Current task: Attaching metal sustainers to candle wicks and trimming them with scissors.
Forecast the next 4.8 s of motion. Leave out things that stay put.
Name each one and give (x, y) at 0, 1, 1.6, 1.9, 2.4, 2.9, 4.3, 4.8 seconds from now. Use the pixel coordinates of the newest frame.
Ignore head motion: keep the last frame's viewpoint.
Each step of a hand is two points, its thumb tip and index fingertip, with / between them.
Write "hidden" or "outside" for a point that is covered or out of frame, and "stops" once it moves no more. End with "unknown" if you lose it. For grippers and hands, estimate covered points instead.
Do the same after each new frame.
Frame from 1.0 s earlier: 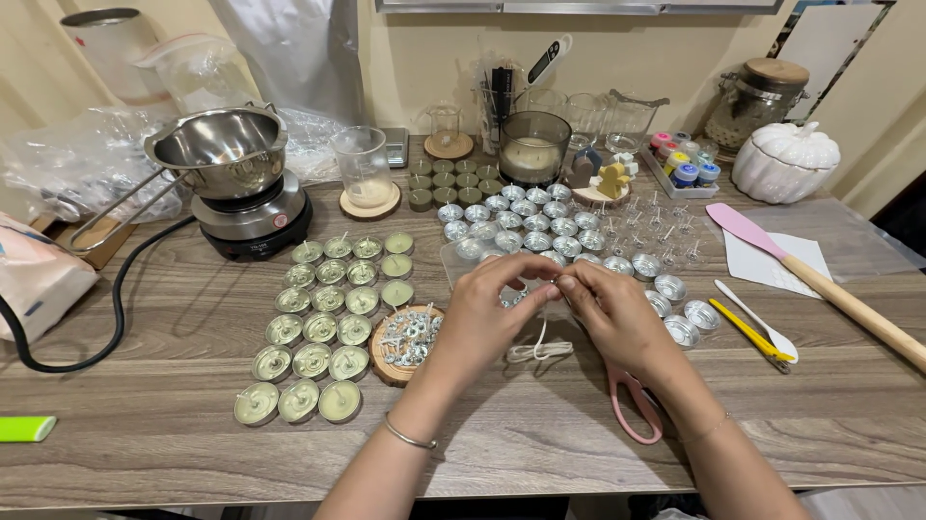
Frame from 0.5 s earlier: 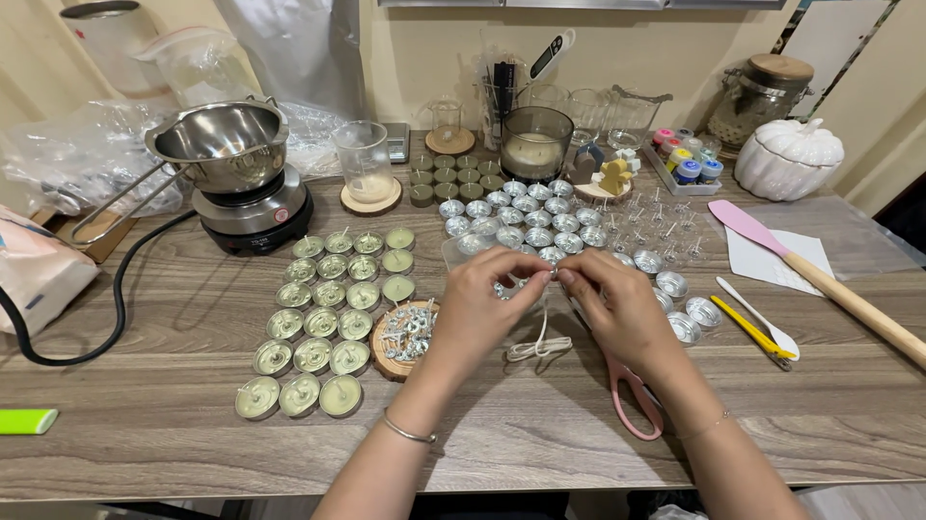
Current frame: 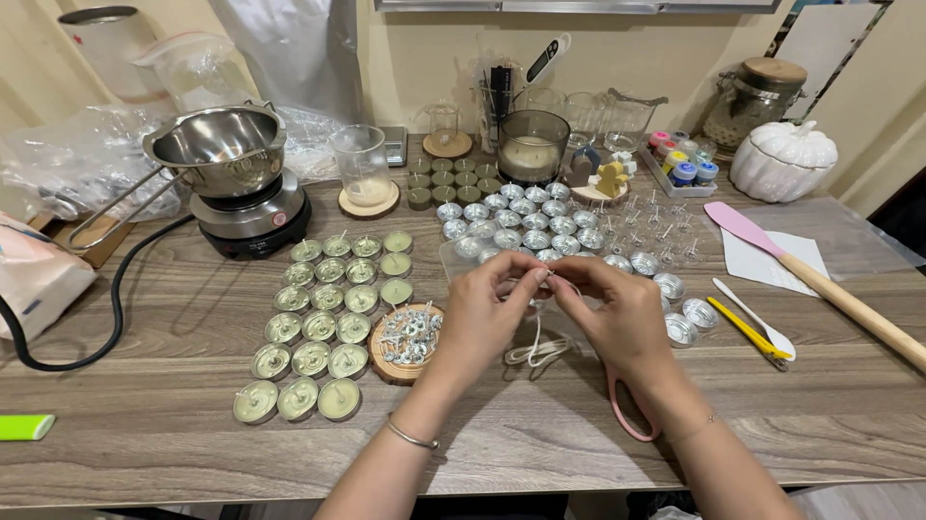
pink-handled scissors: (612, 370) (612, 370) (612, 370) (612, 370) (610, 352) (605, 354) (550, 319) (557, 314)
small metal wick sustainer: (550, 274) (556, 274) (556, 271) (553, 275) (538, 265) (522, 251) (526, 253) (532, 253)
left hand: (542, 273)/(544, 270) (547, 278)/(552, 264) (549, 289)/(554, 270) (545, 284)/(547, 276) (538, 270)/(535, 267) (519, 256)/(517, 251) (524, 260)/(523, 256) (529, 262)/(529, 256)
right hand: (553, 283)/(552, 265) (562, 281)/(559, 264) (565, 280)/(561, 262) (565, 284)/(558, 263) (626, 391)/(651, 346) (614, 384)/(585, 385) (539, 333)/(534, 346) (559, 334)/(527, 326)

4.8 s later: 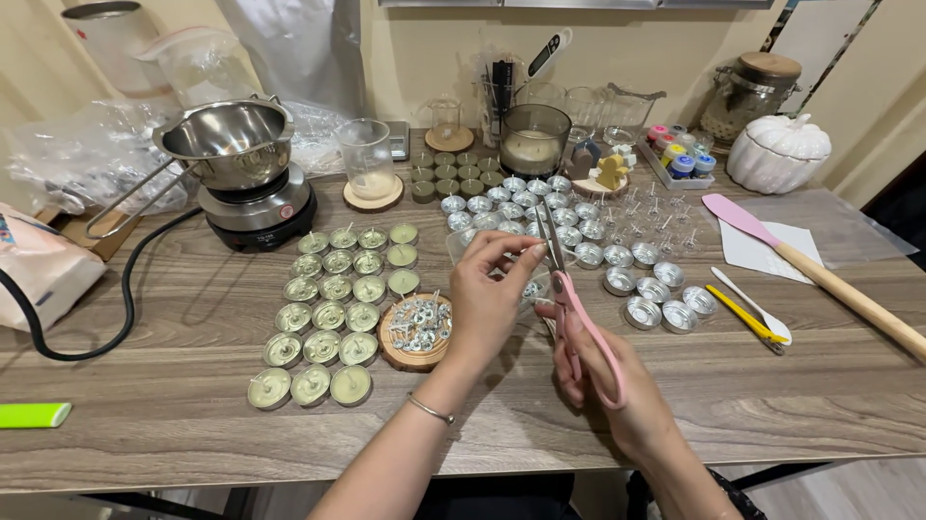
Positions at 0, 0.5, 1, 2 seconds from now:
pink-handled scissors: (572, 300) (586, 301) (680, 273) (613, 331)
small metal wick sustainer: (543, 244) (522, 234) hidden hidden
left hand: (540, 252)/(540, 247) (525, 237)/(527, 238) (424, 341)/(422, 332) (526, 326)/(517, 317)
right hand: (570, 322)/(536, 316) (593, 314)/(544, 326) (686, 253)/(629, 279) (611, 345)/(638, 330)

